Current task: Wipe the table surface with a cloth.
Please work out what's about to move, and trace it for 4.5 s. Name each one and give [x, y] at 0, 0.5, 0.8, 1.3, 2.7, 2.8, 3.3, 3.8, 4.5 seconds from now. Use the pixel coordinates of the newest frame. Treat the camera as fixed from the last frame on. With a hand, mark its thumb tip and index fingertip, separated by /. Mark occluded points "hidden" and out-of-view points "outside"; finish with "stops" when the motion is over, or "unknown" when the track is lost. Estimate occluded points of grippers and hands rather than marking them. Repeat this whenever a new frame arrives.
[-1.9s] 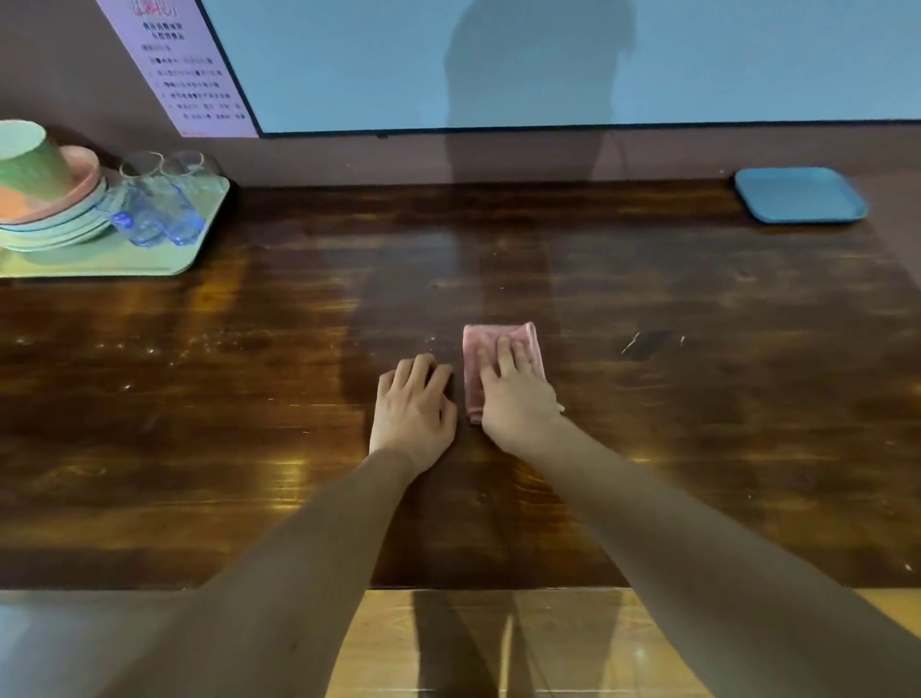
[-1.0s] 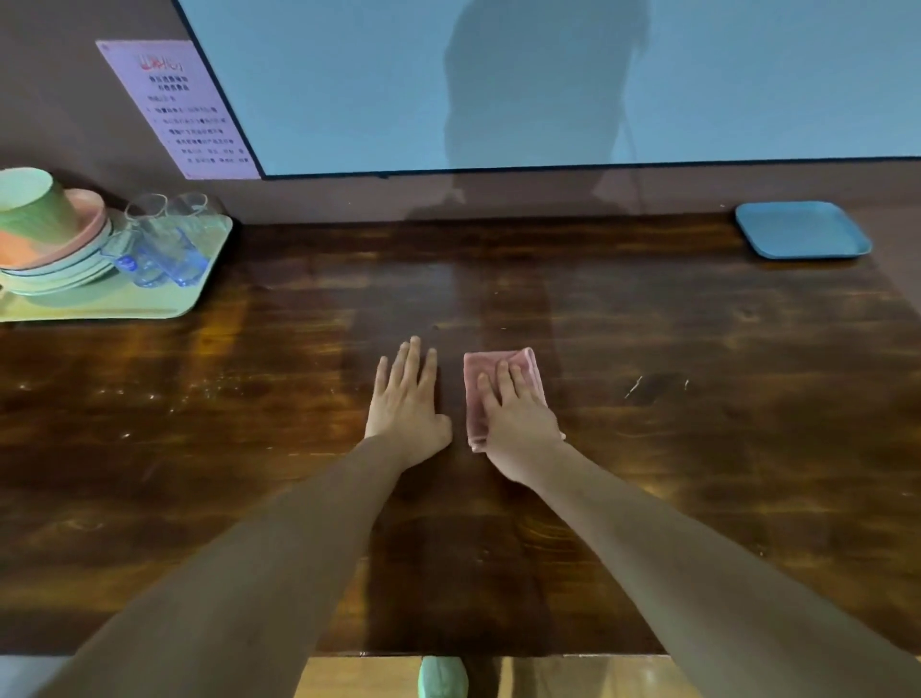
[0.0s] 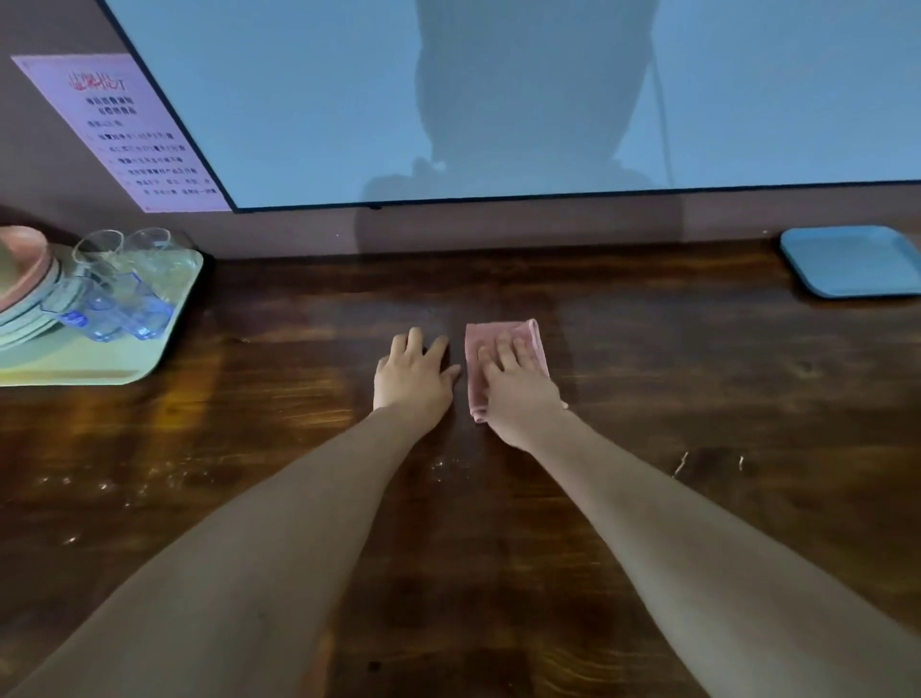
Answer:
folded pink cloth: [508, 368] [502, 313] [504, 329] [495, 286] [489, 318] [491, 330] [491, 338] [492, 332] [496, 367]
left hand: [455, 362]/[440, 337] [444, 340]/[432, 317] [445, 336]/[436, 303] [445, 336]/[435, 306] [429, 347]/[430, 325] [430, 349]/[433, 328] [432, 352]/[436, 334] [435, 370]/[443, 354] [437, 400]/[445, 360]
right hand: [474, 406]/[487, 335] [482, 341]/[480, 286] [478, 356]/[484, 301] [477, 309]/[478, 262] [472, 353]/[473, 290] [470, 366]/[475, 299] [476, 372]/[479, 308] [476, 364]/[476, 306] [478, 398]/[477, 339]

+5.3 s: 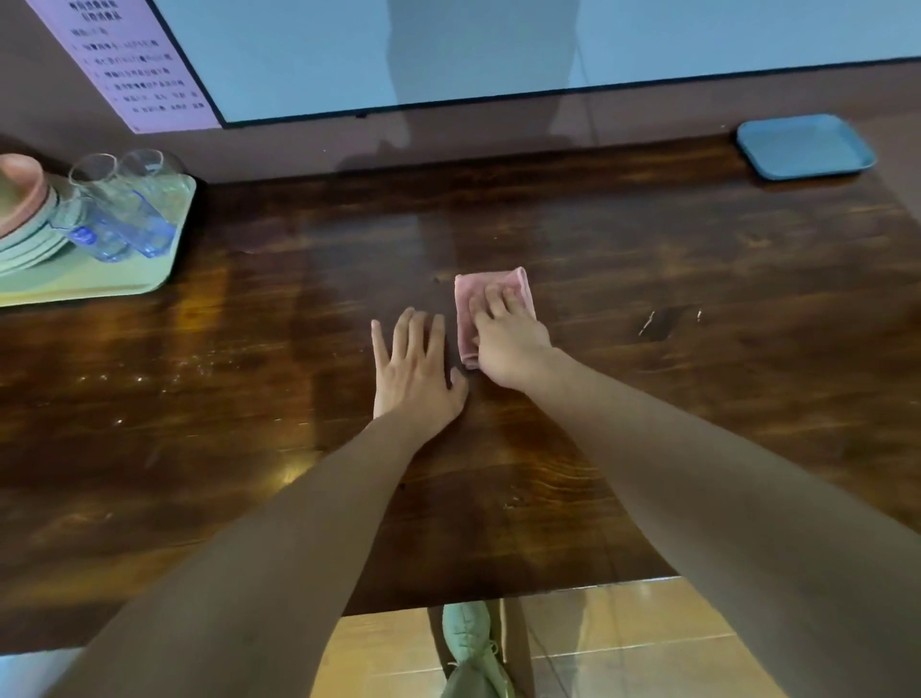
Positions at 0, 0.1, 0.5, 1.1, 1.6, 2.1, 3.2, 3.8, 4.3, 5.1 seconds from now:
folded pink cloth: [497, 315] [502, 345] [507, 357] [522, 449] [526, 481] [523, 442] [501, 458] [497, 456] [501, 464] [483, 366]
left hand: [452, 366]/[432, 323] [448, 386]/[431, 342] [446, 440]/[443, 406] [442, 465]/[437, 428] [441, 468]/[433, 434] [440, 470]/[432, 440] [431, 469]/[426, 430] [426, 450]/[427, 419] [431, 445]/[428, 403] [429, 413]/[427, 396]
right hand: [473, 346]/[478, 289] [472, 384]/[482, 314] [478, 394]/[484, 323] [488, 504]/[498, 409] [488, 532]/[503, 443] [494, 476]/[503, 407] [462, 502]/[474, 418] [458, 493]/[472, 410] [465, 504]/[482, 422] [462, 397]/[460, 330]

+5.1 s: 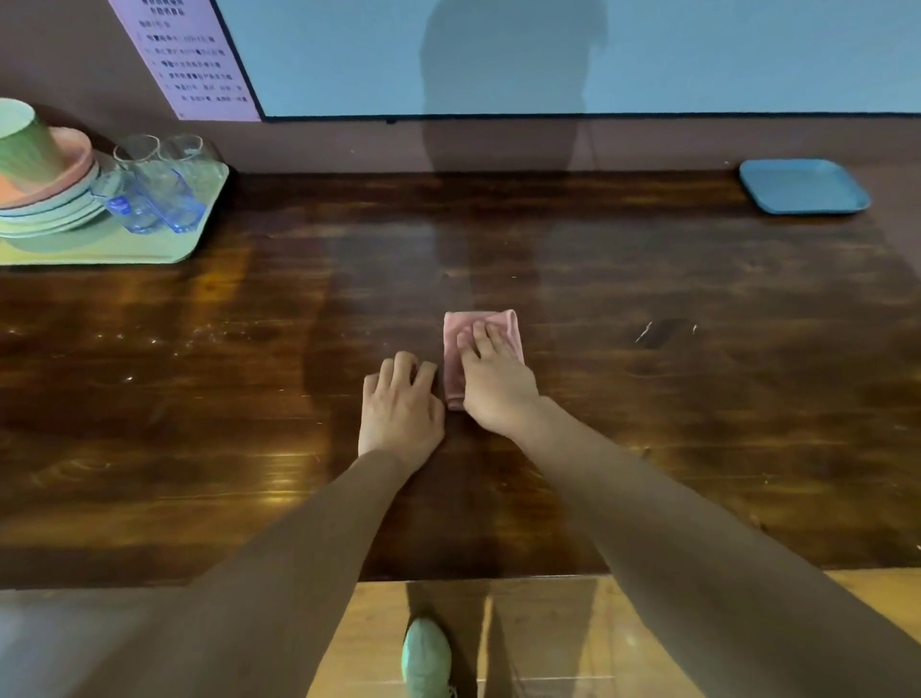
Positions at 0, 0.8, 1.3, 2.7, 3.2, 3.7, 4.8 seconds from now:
folded pink cloth: [484, 358] [485, 312] [481, 291] [471, 212] [469, 226] [464, 216] [462, 207]
left hand: [428, 396]/[427, 380] [430, 359]/[431, 305] [410, 308]/[421, 290] [425, 249]/[423, 224] [419, 243]/[414, 227] stops
right hand: [461, 386]/[465, 322] [465, 338]/[465, 280] [451, 324]/[462, 260] [452, 237]/[457, 188] [454, 250]/[457, 200] [449, 244]/[451, 193] [454, 225]/[449, 186]

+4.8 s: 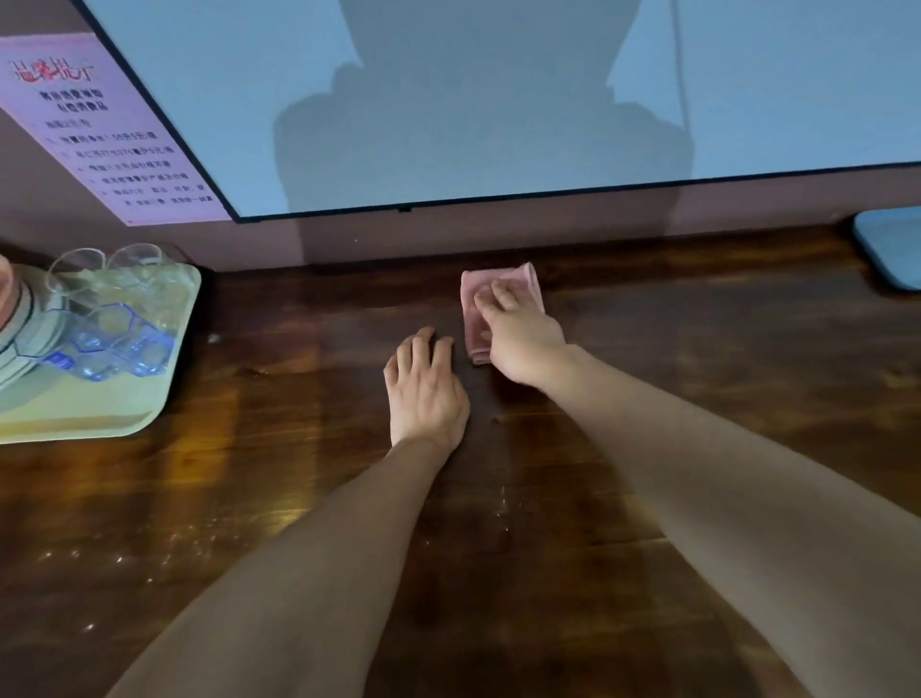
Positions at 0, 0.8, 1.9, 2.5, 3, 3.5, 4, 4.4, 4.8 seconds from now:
folded pink cloth: [504, 312] [523, 429] [531, 450] [547, 568] [567, 641] [557, 605] [563, 663] outside outside
left hand: [446, 376]/[443, 345] [455, 397]/[455, 364] [469, 476]/[460, 444] [473, 557]/[480, 506] outside/[474, 642] outside/[463, 649] outside/[451, 696] outside/[447, 697] outside/[441, 687]
right hand: [495, 337]/[484, 284] [493, 481]/[500, 393] [491, 499]/[505, 408] [513, 632]/[513, 516] [527, 696]/[531, 587] [530, 653]/[527, 558] outside/[523, 611] outside outside/[532, 671]

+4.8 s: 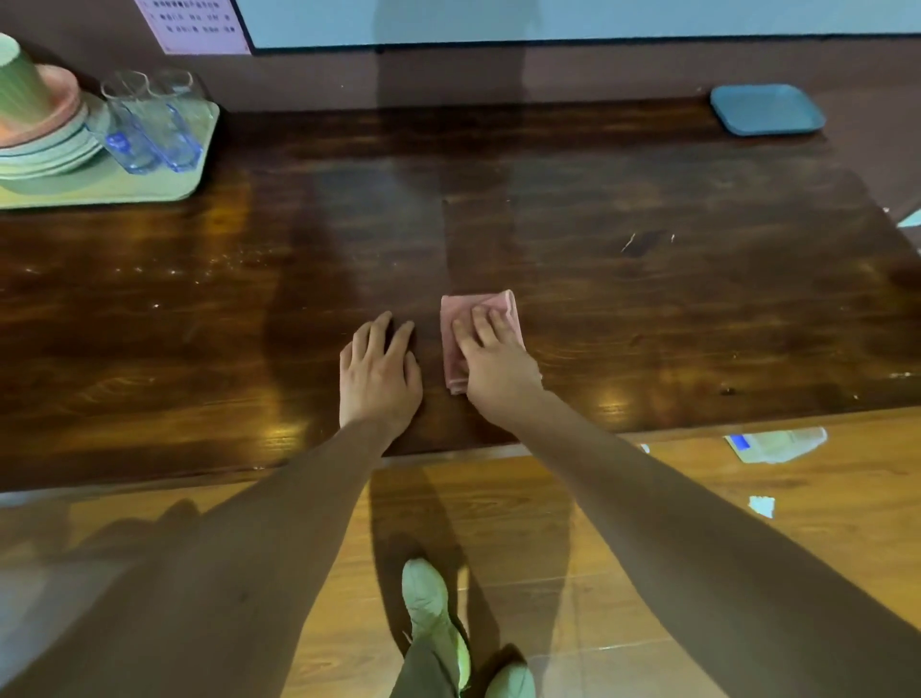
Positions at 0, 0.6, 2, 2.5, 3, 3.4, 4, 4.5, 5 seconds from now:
folded pink cloth: [482, 341] [471, 341] [464, 297] [456, 272] [459, 298] [464, 295] [450, 234] [448, 213] [449, 212]
left hand: [406, 355]/[402, 328] [402, 340]/[402, 319] [399, 325]/[400, 300] [398, 322]/[400, 299] [399, 321]/[396, 297] [403, 316]/[396, 298] [398, 299]/[384, 255] [410, 269]/[400, 211] [410, 183]/[388, 186]
right hand: [455, 377]/[460, 311] [433, 380]/[444, 308] [432, 329]/[446, 263] [436, 298]/[437, 243] [436, 330]/[440, 265] [442, 321]/[443, 263] [434, 255]/[433, 206] [427, 245]/[432, 184] [430, 242]/[433, 180]

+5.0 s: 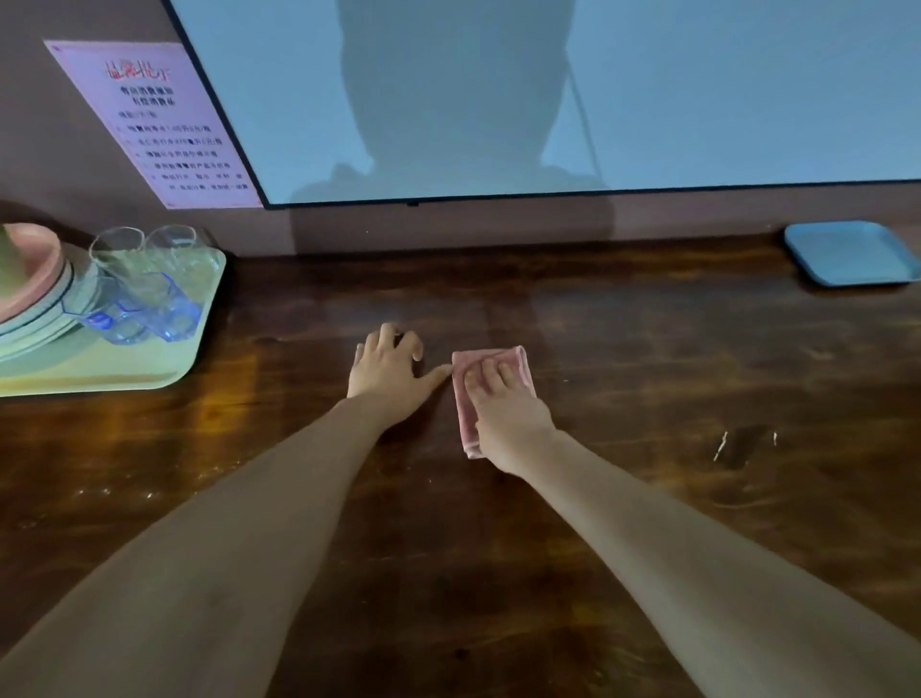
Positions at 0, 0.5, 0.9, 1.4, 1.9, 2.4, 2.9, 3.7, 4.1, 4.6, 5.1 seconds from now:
folded pink cloth: [495, 400] [494, 381] [482, 316] [485, 335] [480, 312] [470, 276] [465, 270] [467, 310] [470, 335] [479, 392] [486, 415]
left hand: [448, 365]/[420, 363] [434, 358]/[408, 343] [432, 346]/[422, 316] [427, 343]/[421, 312] [429, 341]/[422, 312] [425, 341]/[417, 312] [423, 342]/[416, 313] [419, 351]/[418, 329] [420, 356]/[418, 341] [432, 380]/[418, 345] [430, 395]/[433, 372]
right hand: [472, 439]/[475, 359] [468, 426]/[474, 347] [465, 336]/[466, 286] [463, 365]/[469, 303] [467, 338]/[464, 286] [458, 298]/[454, 252] [450, 291]/[450, 253] [459, 338]/[451, 284] [450, 373]/[452, 306] [453, 436]/[463, 356] [458, 458]/[467, 375]

